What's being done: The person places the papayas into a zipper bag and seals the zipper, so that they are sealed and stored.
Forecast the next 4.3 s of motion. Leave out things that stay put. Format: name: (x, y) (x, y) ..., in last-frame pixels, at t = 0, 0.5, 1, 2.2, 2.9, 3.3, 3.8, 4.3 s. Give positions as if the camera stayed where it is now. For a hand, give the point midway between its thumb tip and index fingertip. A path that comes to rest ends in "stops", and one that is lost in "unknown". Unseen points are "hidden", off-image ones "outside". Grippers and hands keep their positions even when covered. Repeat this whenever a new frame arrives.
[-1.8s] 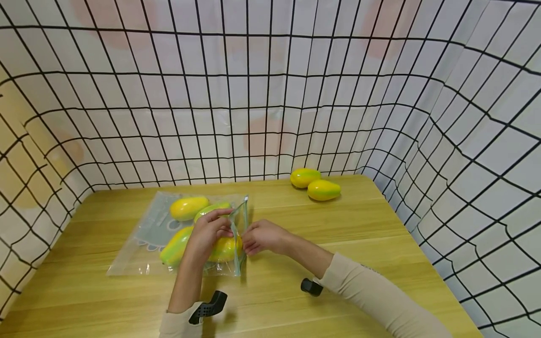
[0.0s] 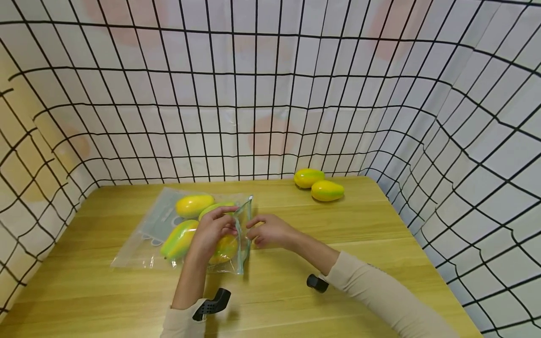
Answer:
right hand: (250, 231) (266, 215) (289, 202) (322, 184) (323, 185) (323, 186) (327, 188) (327, 188)

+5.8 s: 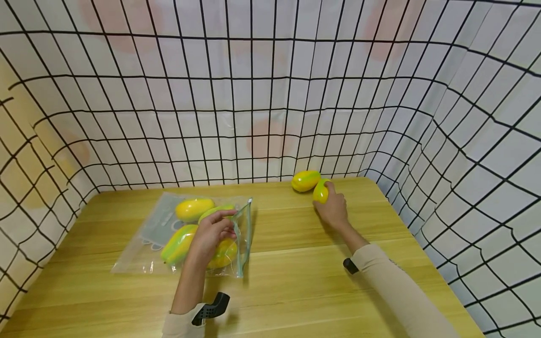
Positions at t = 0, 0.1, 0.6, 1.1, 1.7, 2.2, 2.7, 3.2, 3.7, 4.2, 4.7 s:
yellow-green papaya: (322, 192) (322, 192) (323, 193) (323, 195) (313, 200) (296, 205) (281, 217) (267, 222) (264, 223) (264, 222) (256, 224)
right hand: (323, 192) (323, 192) (325, 193) (324, 194) (312, 198) (294, 200) (281, 210) (269, 214) (265, 217) (266, 215) (259, 217)

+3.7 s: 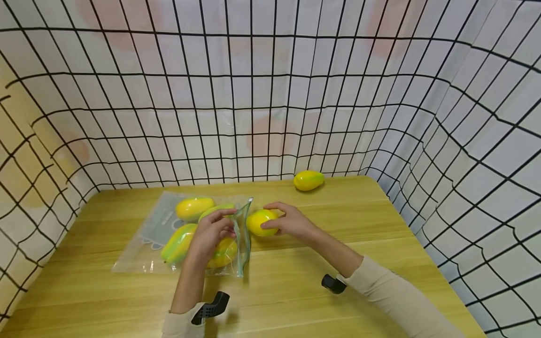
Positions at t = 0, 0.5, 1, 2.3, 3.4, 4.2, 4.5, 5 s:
yellow-green papaya: (265, 223) (264, 221) (257, 223) (250, 224) (246, 228) (241, 226) (238, 226) (235, 224)
right hand: (266, 216) (266, 214) (259, 216) (253, 218) (255, 226) stops

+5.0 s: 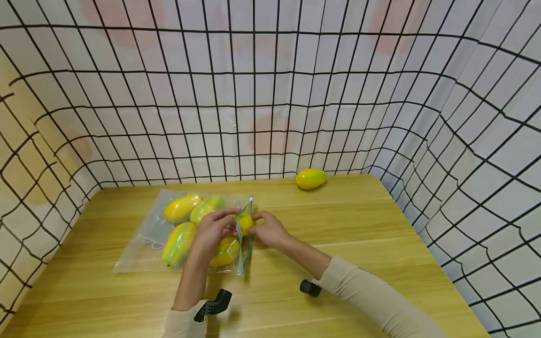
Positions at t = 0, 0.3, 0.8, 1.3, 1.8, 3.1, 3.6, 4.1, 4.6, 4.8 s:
right hand: (253, 224) (253, 223) (250, 221) (247, 221) (247, 222) (276, 206) (286, 198) (296, 186) (305, 175) (306, 174)

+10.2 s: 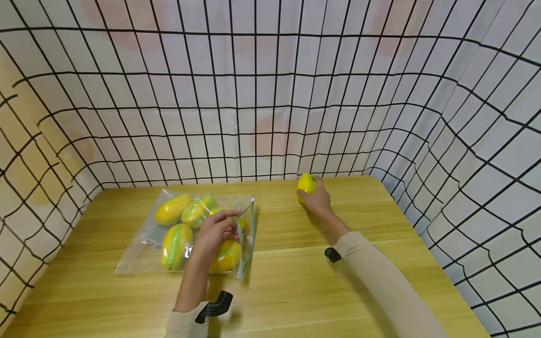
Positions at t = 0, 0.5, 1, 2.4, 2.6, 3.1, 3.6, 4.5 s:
yellow-green papaya: (307, 186) (303, 190) (285, 201) (265, 235) (265, 239) (264, 244) (257, 248) (249, 246)
right hand: (310, 183) (307, 187) (289, 196) (268, 231) (269, 235) (268, 240) (262, 244) (260, 244)

